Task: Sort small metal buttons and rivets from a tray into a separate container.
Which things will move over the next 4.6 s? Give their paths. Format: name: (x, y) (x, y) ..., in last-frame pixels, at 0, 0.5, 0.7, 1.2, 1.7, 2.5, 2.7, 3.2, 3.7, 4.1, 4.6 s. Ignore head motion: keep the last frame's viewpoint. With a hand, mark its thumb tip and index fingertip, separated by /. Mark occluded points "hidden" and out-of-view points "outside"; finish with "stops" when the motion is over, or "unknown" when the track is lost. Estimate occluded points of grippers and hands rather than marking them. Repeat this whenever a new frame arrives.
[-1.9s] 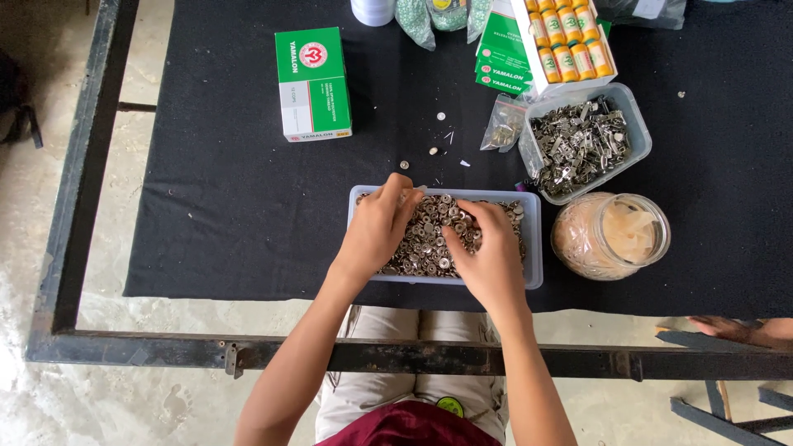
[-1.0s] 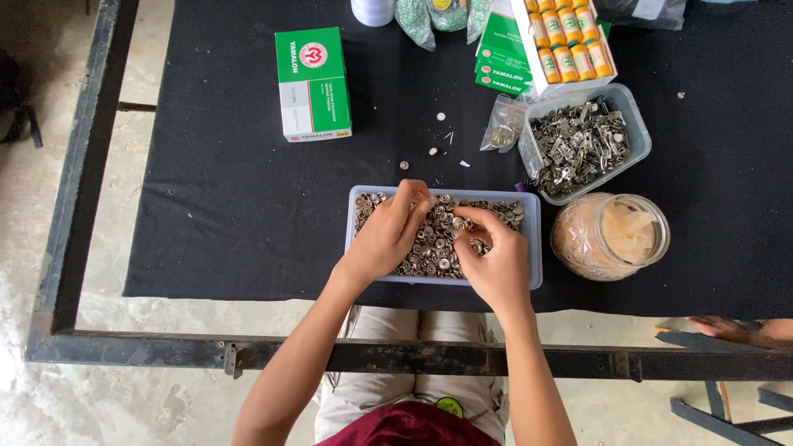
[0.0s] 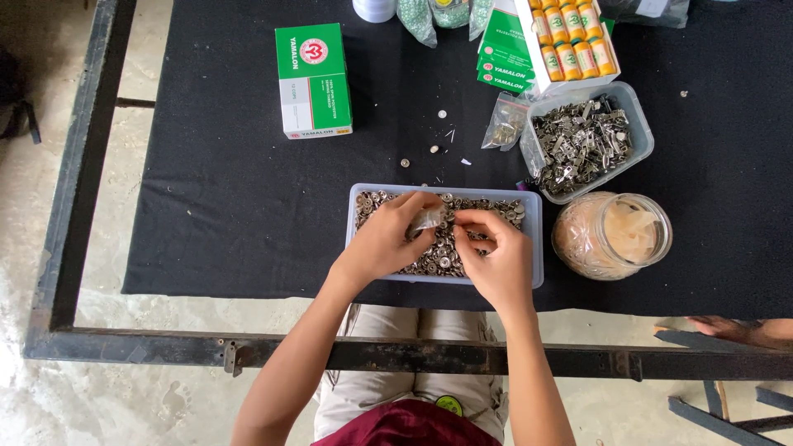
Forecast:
small clear plastic bag: (428, 219) (419, 224) (421, 225) (415, 217) (424, 227) (429, 222) (426, 227) (426, 227) (419, 199) (430, 205) (420, 209)
left hand: (428, 230)/(443, 205) (415, 240)/(432, 212) (411, 237)/(432, 210) (425, 225)/(439, 203) (434, 229)/(446, 215) (447, 242)/(448, 207) (448, 246)/(449, 211) (440, 250)/(447, 203) (422, 212)/(422, 200) (433, 214)/(441, 205) (432, 218)/(433, 196)
right hand: (454, 231)/(453, 215) (455, 224)/(455, 211) (454, 224)/(453, 214) (453, 222)/(454, 218) (448, 238)/(449, 225) (458, 231)/(457, 226) (451, 239)/(450, 237) (451, 233)/(442, 226) (449, 229)/(453, 208) stops

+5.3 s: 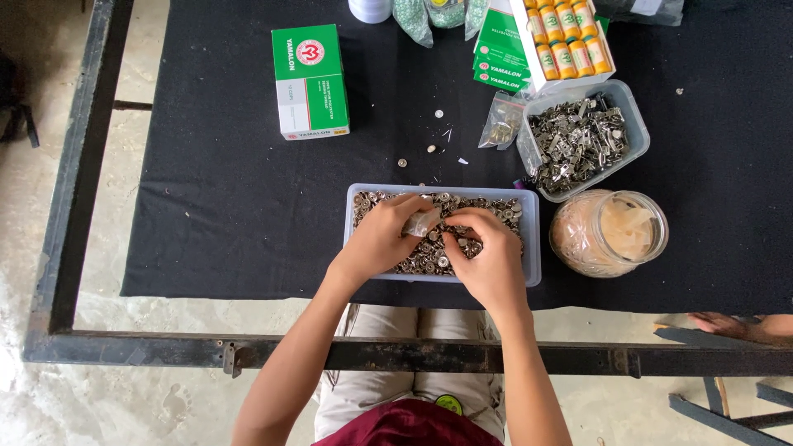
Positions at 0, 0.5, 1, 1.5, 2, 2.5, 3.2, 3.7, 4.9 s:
small clear plastic bag: (423, 222) (418, 237) (420, 232) (419, 229) (426, 229) (426, 226) (423, 204) (428, 204) (427, 209)
left hand: (421, 230)/(436, 212) (419, 245)/(436, 230) (426, 237)/(440, 222) (432, 232)/(442, 216) (447, 245)/(452, 214) (449, 251)/(444, 215) (427, 211)/(436, 194) (433, 216)/(441, 204) (434, 215)/(442, 197)

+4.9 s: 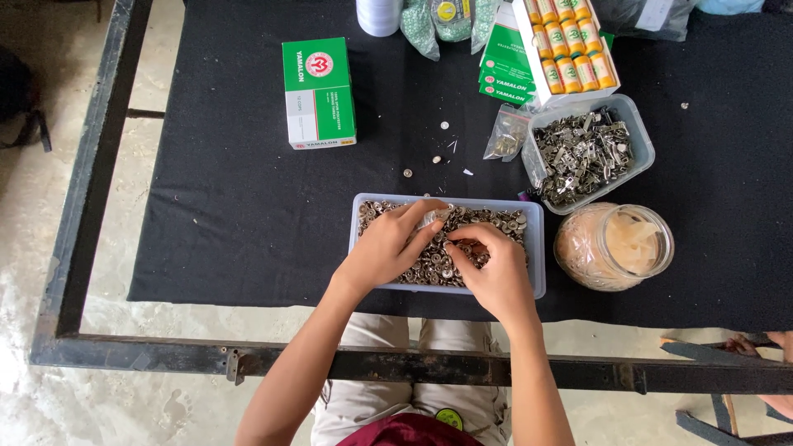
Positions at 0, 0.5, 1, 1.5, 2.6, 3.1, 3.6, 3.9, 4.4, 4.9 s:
small clear plastic bag: (434, 218) (433, 220) (438, 220) (441, 224) (440, 234) (438, 212) (436, 219) (430, 226) (421, 202) (428, 210)
left hand: (441, 224)/(448, 206) (444, 229)/(454, 202) (444, 233)/(451, 202) (446, 235)/(455, 208) (450, 247)/(456, 221) (441, 222)/(450, 202) (442, 229)/(446, 201) (442, 236)/(447, 210) (422, 206)/(432, 195) (424, 207)/(443, 193)
right hand: (449, 247)/(448, 235) (455, 245)/(456, 231) (458, 239)/(460, 227) (457, 240)/(461, 232) (459, 240)/(456, 227) (462, 239)/(458, 223) (462, 241)/(455, 226) (457, 241)/(458, 227) (442, 243)/(449, 221) (468, 232)/(466, 213)

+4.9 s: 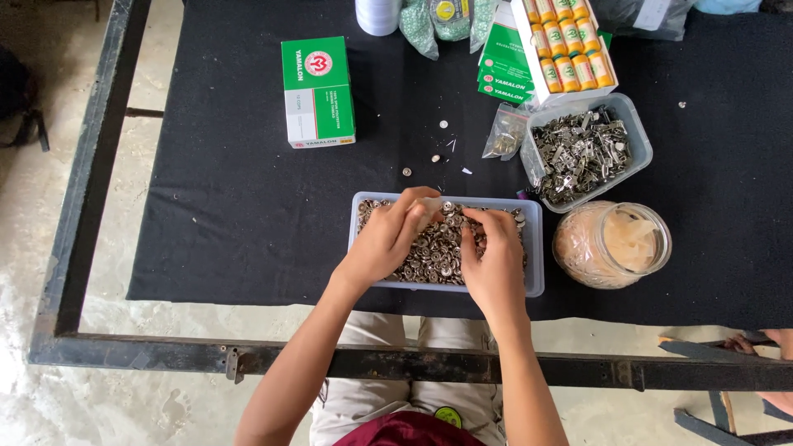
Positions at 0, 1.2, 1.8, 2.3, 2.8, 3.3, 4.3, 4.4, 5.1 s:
small clear plastic bag: (428, 208) (425, 219) (431, 229) (428, 230) (427, 229) (429, 229) (431, 235) (430, 231) (425, 215)
left hand: (424, 205)/(442, 191) (440, 231)/(444, 209) (443, 241)/(450, 218) (442, 238)/(452, 216) (442, 238)/(452, 218) (440, 242)/(451, 214) (448, 258)/(448, 216) (446, 245)/(446, 216) (435, 220)/(436, 209)
right hand: (468, 231)/(465, 211) (459, 234)/(457, 223) (459, 238)/(456, 227) (461, 234)/(457, 228) (455, 239)/(456, 230) (460, 234)/(465, 228) (456, 233)/(447, 225) (464, 231)/(457, 217) (449, 239)/(446, 229)

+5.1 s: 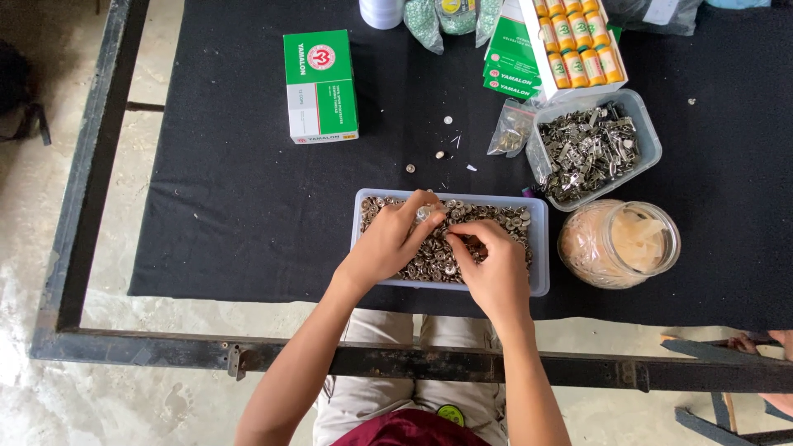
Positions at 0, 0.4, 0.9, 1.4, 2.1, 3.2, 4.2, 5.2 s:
small clear plastic bag: (428, 213) (428, 229) (426, 230) (425, 229) (434, 231) (413, 206) (425, 218) (425, 217)
left hand: (438, 219)/(438, 207) (449, 231)/(453, 216) (446, 237)/(453, 225) (447, 239)/(452, 226) (450, 244)/(460, 210) (429, 220)/(419, 198) (441, 242)/(428, 210) (425, 233)/(431, 207)

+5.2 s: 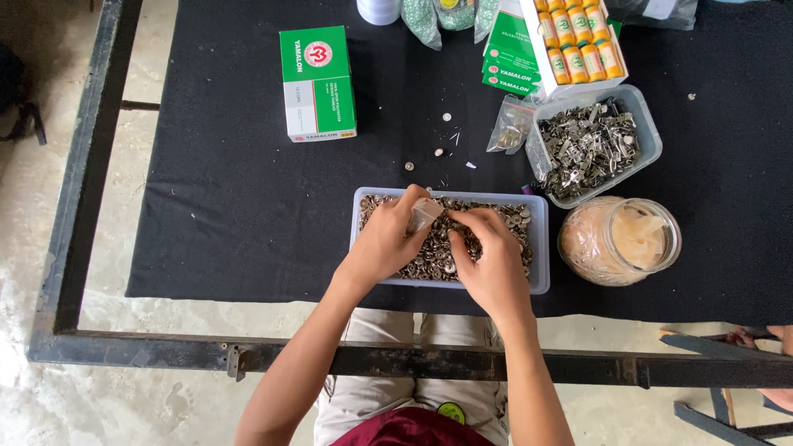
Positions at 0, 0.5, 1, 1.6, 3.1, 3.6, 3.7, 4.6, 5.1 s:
left hand: (424, 229)/(430, 203) (428, 234)/(437, 201) (438, 231)/(440, 203) (440, 231)/(439, 208) (441, 231)/(440, 214) (429, 225)/(433, 197) (428, 224)/(433, 194) (431, 224)/(433, 193) (448, 234)/(442, 209)
right hand: (454, 230)/(450, 212) (449, 234)/(449, 216) (450, 234)/(450, 219) (451, 234)/(449, 221) (455, 228)/(454, 217) (477, 229)/(469, 219) (476, 231)/(465, 221) (465, 225)/(463, 216) (473, 225)/(468, 219)

